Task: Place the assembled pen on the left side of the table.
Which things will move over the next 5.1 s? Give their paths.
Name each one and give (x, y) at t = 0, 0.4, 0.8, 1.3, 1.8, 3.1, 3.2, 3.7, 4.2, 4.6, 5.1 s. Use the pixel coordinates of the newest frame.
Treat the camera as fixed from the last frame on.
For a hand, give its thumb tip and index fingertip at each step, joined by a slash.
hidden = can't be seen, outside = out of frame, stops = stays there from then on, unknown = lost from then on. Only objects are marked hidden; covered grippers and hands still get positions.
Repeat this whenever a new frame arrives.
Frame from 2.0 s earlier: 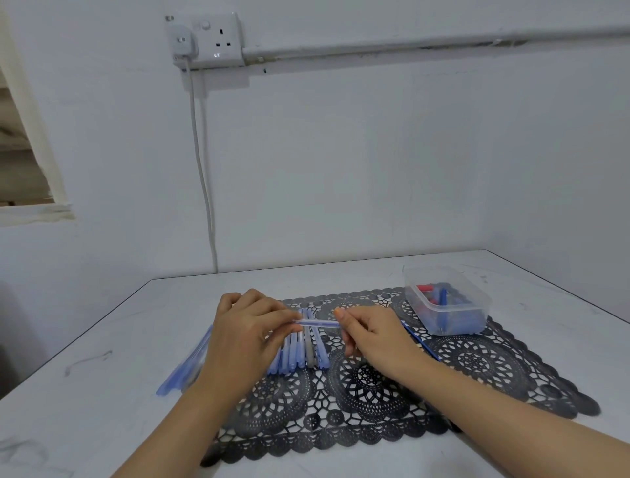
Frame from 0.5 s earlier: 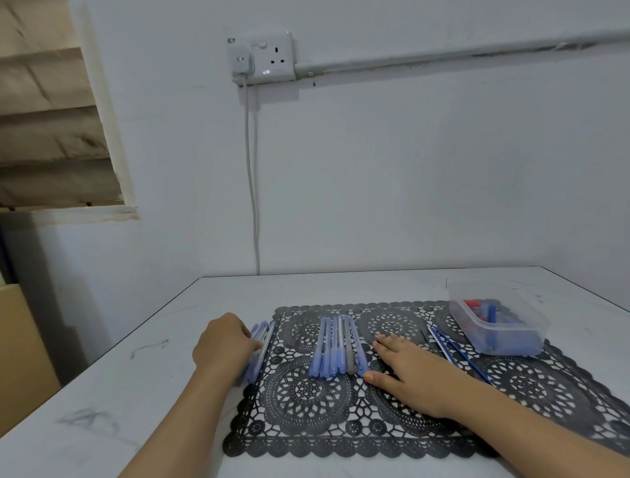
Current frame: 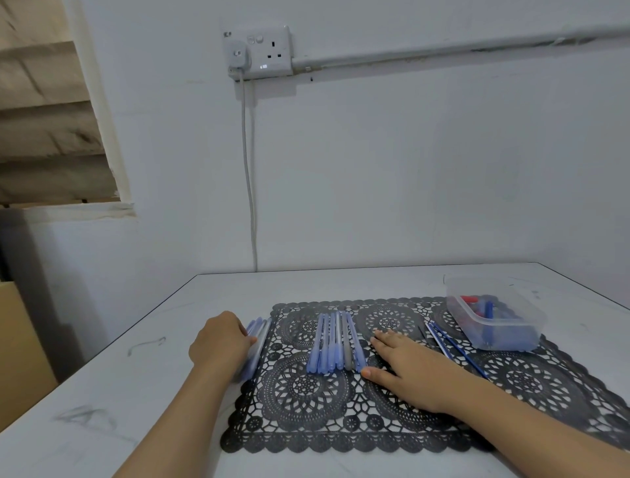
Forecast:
light blue pen: (355, 342) (355, 342) (354, 341) (374, 350) (381, 319) (346, 315) (344, 320) (343, 325) (346, 328) (341, 326) (339, 323)
left hand: (252, 333)/(243, 334) (277, 321)/(268, 316) (286, 331)/(270, 311) (284, 330)/(270, 311) (298, 310)/(294, 302) (341, 317)/(339, 321) (346, 318)/(335, 330) (342, 319)/(326, 341) (348, 325)/(327, 348) (344, 324)/(324, 343) (339, 319)/(323, 331)
right hand: (360, 369)/(366, 328) (356, 356)/(350, 331) (356, 357)/(349, 352) (377, 354)/(391, 361) (376, 324)/(372, 282) (400, 333)/(386, 309) (399, 334)/(385, 314) (383, 321)/(378, 313) (389, 322)/(380, 315) (385, 338)/(366, 316) (385, 329)/(369, 319)

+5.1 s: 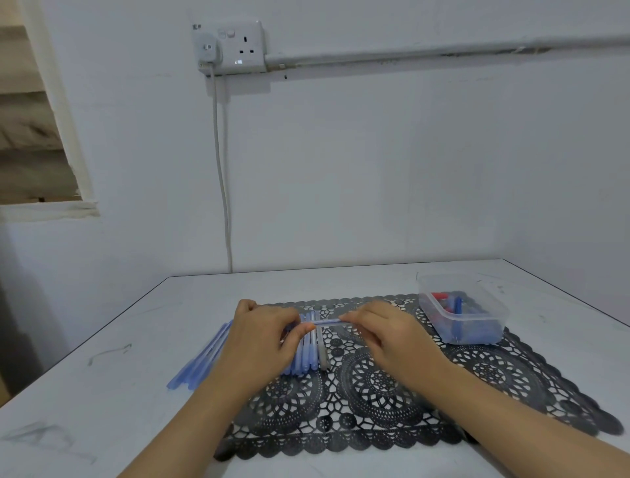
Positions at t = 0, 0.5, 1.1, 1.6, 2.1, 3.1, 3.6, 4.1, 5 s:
blue ink cartridge: hidden hidden hidden hidden (345, 319) (337, 314) (338, 314) (338, 318) (380, 304)
left hand: (312, 320)/(297, 332) (311, 319)/(298, 330) (313, 319)/(292, 340) (312, 321)/(296, 341) (313, 321)/(286, 346) (307, 314)/(282, 337) (307, 316)/(279, 340) (311, 320)/(282, 345) (306, 318)/(278, 340)
right hand: (358, 327)/(342, 319) (359, 326)/(342, 308) (367, 333)/(351, 320) (368, 328)/(351, 320) (357, 316)/(349, 300) (380, 334)/(363, 341) (373, 341)/(350, 334) (369, 329)/(342, 296) (413, 319)/(395, 303)

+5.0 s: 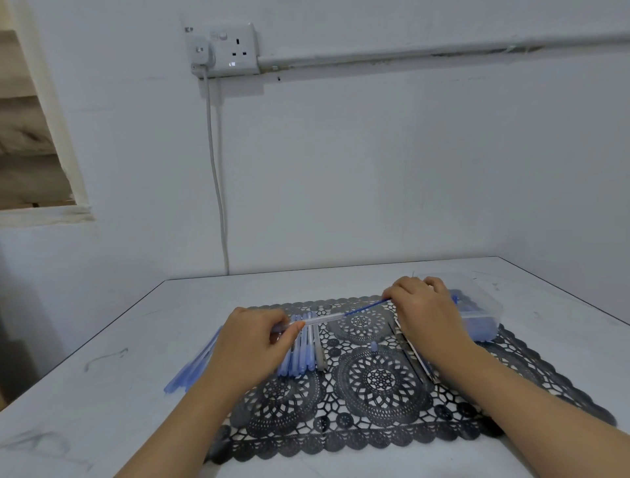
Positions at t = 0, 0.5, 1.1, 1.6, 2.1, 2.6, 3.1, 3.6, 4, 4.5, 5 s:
blue ink cartridge: (376, 304) (412, 344) (417, 354) (418, 357) (416, 350) (416, 350) (416, 350) (416, 350) (416, 350) (416, 350) hidden
blue ink cartridge: hidden hidden hidden hidden hidden hidden hidden (455, 282) (439, 262) (382, 296) (381, 309)
right hand: (409, 318)/(391, 303) (406, 313)/(388, 316) (402, 325)/(382, 326) (401, 328)/(380, 328) (412, 284)/(393, 285) (436, 299)/(449, 300) (435, 299)/(451, 293) (435, 296)/(452, 293) (436, 275)/(420, 274) (355, 292)/(354, 287) (390, 340)/(339, 296)

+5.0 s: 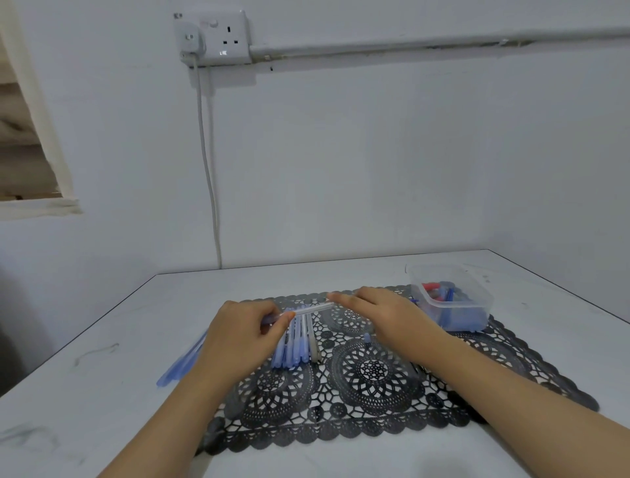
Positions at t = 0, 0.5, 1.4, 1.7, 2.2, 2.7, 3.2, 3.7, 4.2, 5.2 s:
small blue pen tip cap: (366, 338) (366, 338) (366, 338) (366, 338) (366, 338) (365, 337) (364, 336) (363, 334) (352, 305) (347, 303)
blue ink cartridge: (374, 301) (380, 301) (358, 300) (348, 298) (336, 303) (315, 313) (311, 313) (310, 313) (310, 314) hidden
left hand: (292, 310)/(265, 336) (294, 309)/(266, 335) (299, 310)/(270, 334) (295, 310)/(273, 332) (297, 310)/(275, 331) (300, 312)/(284, 332) (302, 312)/(279, 333) (299, 312)/(272, 336) (298, 315)/(270, 336) (301, 310)/(277, 337)
right hand: (383, 331)/(332, 288) (378, 320)/(337, 294) (351, 301)/(346, 294) (350, 297)/(360, 295) (347, 300)/(358, 297) (359, 317)/(338, 311) (362, 301)/(335, 299) (357, 331)/(353, 326) (352, 308)/(347, 300) (346, 307)/(338, 296)

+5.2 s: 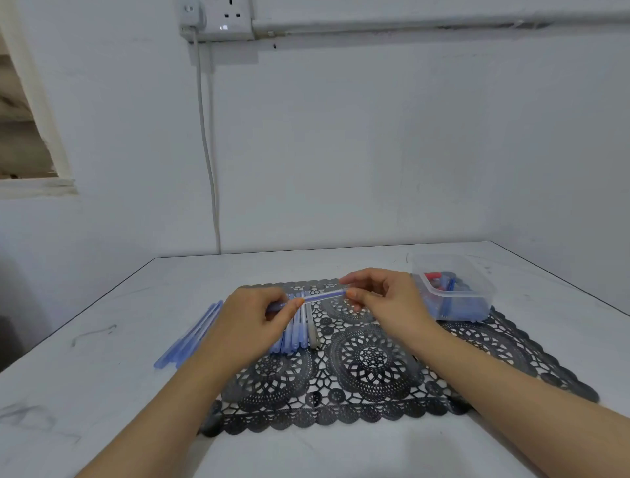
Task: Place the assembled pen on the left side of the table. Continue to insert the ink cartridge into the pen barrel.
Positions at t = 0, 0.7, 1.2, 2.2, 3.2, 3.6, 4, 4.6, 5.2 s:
light blue pen: (300, 300) (300, 296) (304, 297) (303, 296) (214, 314) (227, 315) (229, 318) hidden hidden
left hand: (301, 296)/(276, 322) (299, 291)/(268, 318) (303, 293)/(273, 321) (303, 295)/(287, 317) (207, 312)/(203, 325) (213, 326)/(212, 330) (224, 329)/(215, 331) (261, 315)/(244, 290) (260, 317)/(241, 296)
right hand: (347, 294)/(339, 282) (346, 282)/(340, 283) (352, 278)/(347, 298) (348, 273)/(356, 307) (320, 342)/(331, 304) (320, 342)/(331, 306) (320, 342)/(330, 306) (323, 330)/(302, 315) (334, 334)/(304, 329)

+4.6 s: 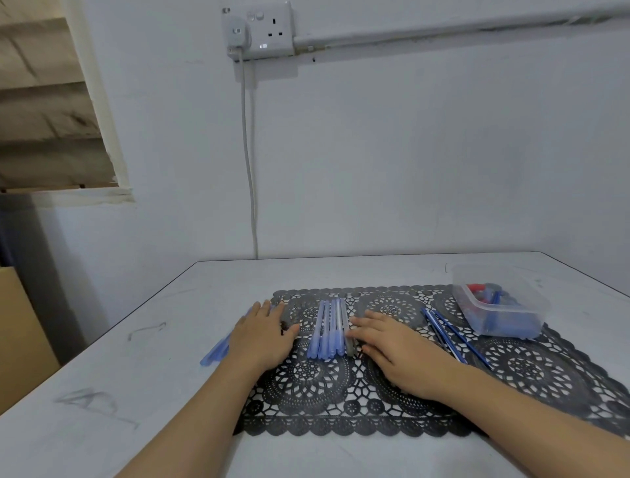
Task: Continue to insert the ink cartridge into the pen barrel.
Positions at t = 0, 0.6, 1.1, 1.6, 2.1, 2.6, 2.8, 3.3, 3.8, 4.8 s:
gray pen: (346, 328) (359, 335) (363, 345) (362, 330) (365, 325) (346, 312) (347, 313) (344, 315) (342, 317) (338, 313)
left hand: (297, 320)/(281, 295) (297, 323)/(278, 301) (298, 322)/(279, 301) (335, 302)/(335, 295) (363, 322)/(366, 329) (351, 308)/(334, 326) (347, 306)/(325, 330) (344, 304)/(321, 329) (338, 305)/(317, 330) (333, 302)/(312, 327)
right hand: (360, 338)/(339, 322) (371, 344)/(341, 336) (380, 356)/(355, 353) (366, 330)/(354, 317) (362, 327)/(367, 320) (372, 310)/(375, 307) (376, 311)/(373, 309) (372, 313)/(372, 307) (388, 316)/(368, 307) (378, 313)/(370, 305)

